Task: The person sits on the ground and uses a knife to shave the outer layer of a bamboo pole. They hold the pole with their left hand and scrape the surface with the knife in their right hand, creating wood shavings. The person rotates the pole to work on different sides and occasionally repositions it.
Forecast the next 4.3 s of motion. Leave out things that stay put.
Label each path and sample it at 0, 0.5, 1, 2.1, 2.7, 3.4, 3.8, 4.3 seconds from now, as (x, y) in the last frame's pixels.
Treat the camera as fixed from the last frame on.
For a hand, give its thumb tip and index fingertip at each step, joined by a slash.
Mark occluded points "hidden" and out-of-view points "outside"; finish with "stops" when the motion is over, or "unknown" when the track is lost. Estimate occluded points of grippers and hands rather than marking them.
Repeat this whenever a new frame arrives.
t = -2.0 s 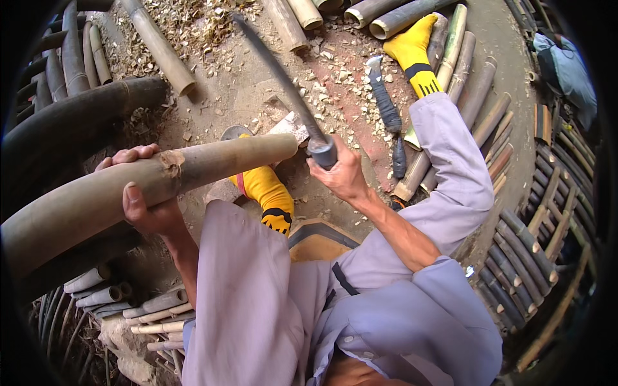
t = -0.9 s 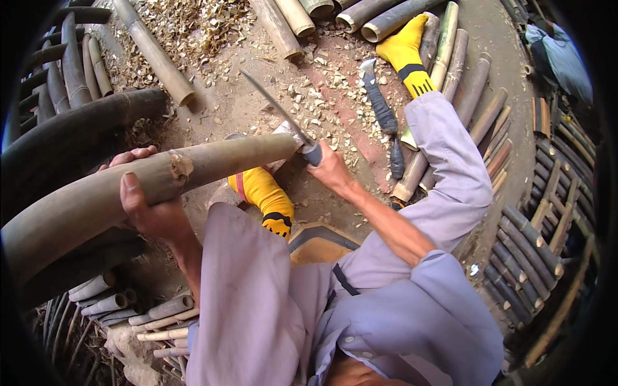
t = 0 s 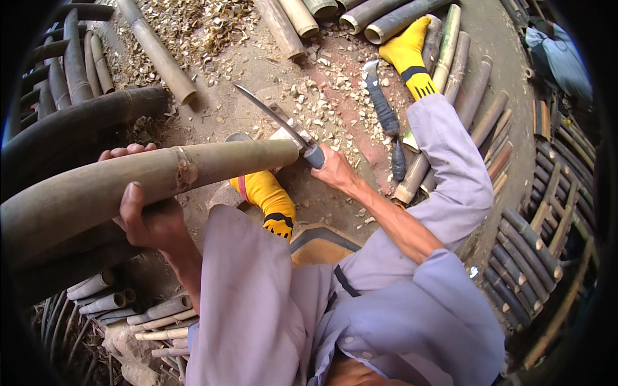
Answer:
long knife with grey handle: (281, 122) (282, 120) (281, 121) (295, 99) (282, 118) (296, 104) (289, 108) (276, 123)
tan bamboo pole: (172, 171) (169, 180) (166, 179) (172, 193) (170, 191) (177, 194) (176, 197) (174, 199)
left hand: (126, 192)/(105, 149) (115, 195)/(99, 163) (106, 200)/(96, 175) (122, 231)/(91, 183) (109, 222)/(88, 192) (120, 246)/(92, 196) (122, 254)/(81, 195) (108, 242)/(82, 199)

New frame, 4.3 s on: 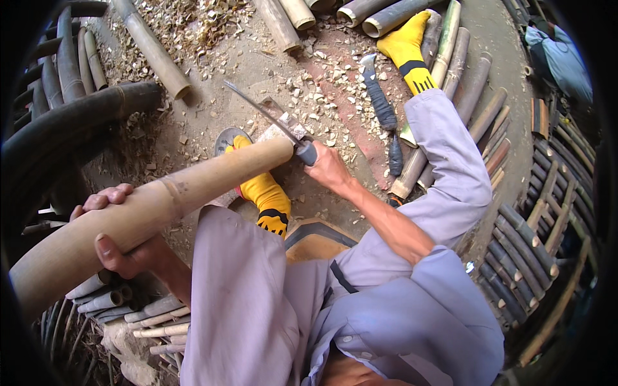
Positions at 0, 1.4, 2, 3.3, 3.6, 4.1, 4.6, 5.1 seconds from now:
long knife with grey handle: (273, 120) (210, 148) (207, 145) (202, 141) (197, 133) (196, 125) (189, 130) (194, 152)
tan bamboo pole: (169, 199) (229, 160) (227, 160) (224, 163) (221, 161) (216, 162) (221, 170) (223, 175)
left hand: (103, 245)/(77, 201) (224, 236)/(231, 211) (224, 226)/(237, 214) (218, 229)/(235, 222) (217, 222)/(235, 216) (208, 219)/(230, 214) (212, 229)/(233, 225) (214, 229)/(233, 222)
right hand: (307, 164)/(309, 151) (282, 144)/(273, 133) (275, 146)/(268, 133) (263, 141)/(261, 128) (258, 136)/(255, 122) (256, 139)/(257, 121) (251, 149)/(246, 130) (257, 155)/(255, 137)

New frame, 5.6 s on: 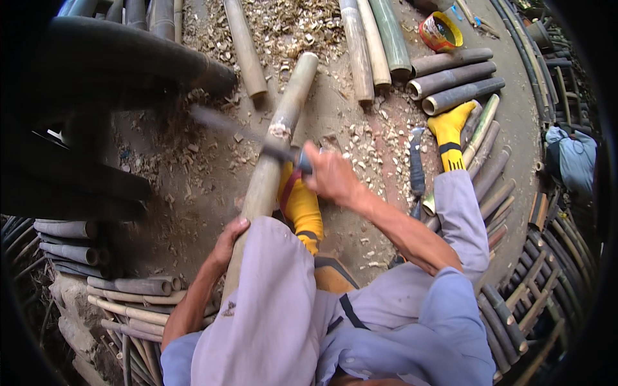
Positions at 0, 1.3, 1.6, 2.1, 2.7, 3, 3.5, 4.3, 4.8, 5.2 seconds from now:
long knife with grey handle: (255, 137) (268, 128) (292, 110) (255, 132) (238, 163) (240, 161) (236, 166) (245, 160) (255, 141) (231, 183)
tan bamboo pole: (267, 176) (266, 177) (265, 180) (262, 178) (262, 179) (261, 180) (262, 182) (263, 185) (257, 184) (255, 186)
right hand: (312, 174)/(313, 156) (309, 167)/(313, 151) (310, 152)/(316, 139) (298, 176)/(307, 157) (296, 196)/(300, 173) (296, 195)/(301, 171) (293, 198)/(298, 174) (301, 176)/(307, 159) (301, 177)/(306, 162) (293, 190)/(296, 174)

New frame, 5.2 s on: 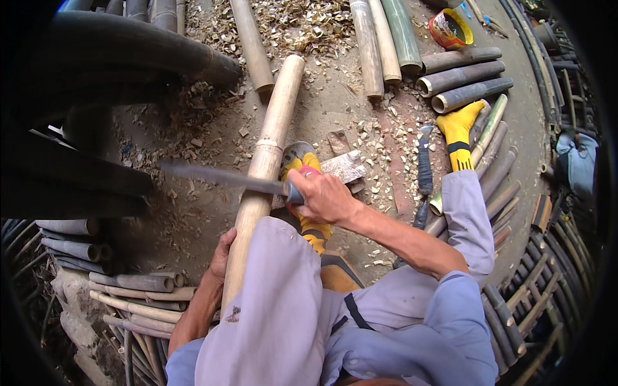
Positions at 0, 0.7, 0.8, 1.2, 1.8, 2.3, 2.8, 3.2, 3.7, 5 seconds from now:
long knife with grey handle: (237, 179) (240, 168) (269, 105) (327, 101) (410, 156) (364, 166) (390, 156) (410, 159) (416, 160) (535, 161)
tan bamboo pole: (261, 183) (257, 187) (253, 188) (258, 174) (370, 35) (302, 37) stops
greenish bamboo pole: (248, 36) (248, 36) (248, 36) (248, 36) (248, 36) (255, 20) (313, 72) (288, 91) (335, 76) (554, 214)
right hand: (300, 187)/(304, 171) (301, 175)/(304, 162) (304, 159)/(309, 146) (330, 142)/(339, 129) (391, 204)/(398, 201) (363, 218)/(373, 211) (374, 208)/(381, 204) (384, 205)/(392, 203) (387, 206)/(394, 203) (484, 193)/(506, 152)

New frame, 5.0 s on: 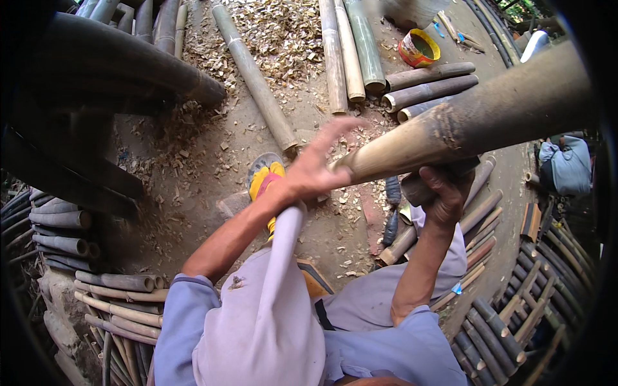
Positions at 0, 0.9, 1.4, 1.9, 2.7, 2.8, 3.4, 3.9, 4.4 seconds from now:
long knife with grey handle: (473, 130) (470, 94) (384, 175) (356, 172) (299, 161) (301, 161) (328, 140) (295, 164) (300, 164)
greenish bamboo pole: (444, 130) (425, 98) (354, 42) (223, 108) (187, 139) (186, 139) (184, 146) (185, 149) (182, 154)
left hand: (349, 166)/(349, 116) (318, 142)/(309, 61) (355, 63)/(341, 42) (228, 69)/(222, 62) (164, 117)/(167, 99) (160, 119)/(165, 100) (159, 132)/(165, 104) (156, 145)/(163, 111) (152, 157)/(158, 114)
right hand: (419, 171)/(442, 131) (389, 149)/(414, 115) (350, 223)/(365, 215) (343, 232)/(361, 220) (306, 213)/(319, 201) (308, 212)/(322, 200) (308, 207)/(322, 196) (308, 212)/(318, 202) (312, 212)/(321, 203)

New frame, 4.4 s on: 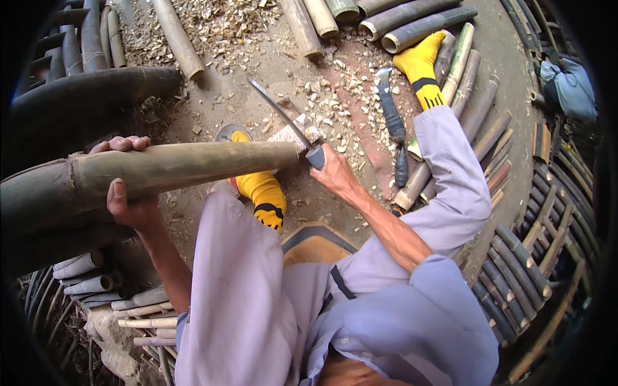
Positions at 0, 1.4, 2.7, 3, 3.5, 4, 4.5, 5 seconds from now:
long knife with grey handle: (287, 121) (291, 110) (288, 116) (286, 115) (290, 116) (285, 113) (278, 110) (291, 92)
greenish bamboo pole: (145, 170) (146, 179) (146, 165) (146, 167) (145, 170) (146, 179) (143, 181) (147, 183)
left hand: (114, 191)/(105, 140) (110, 196)/(97, 151) (103, 168)/(99, 150) (108, 172)/(99, 150) (108, 184)/(95, 148) (115, 206)/(99, 155) (103, 180)/(98, 161) (107, 194)/(95, 167)

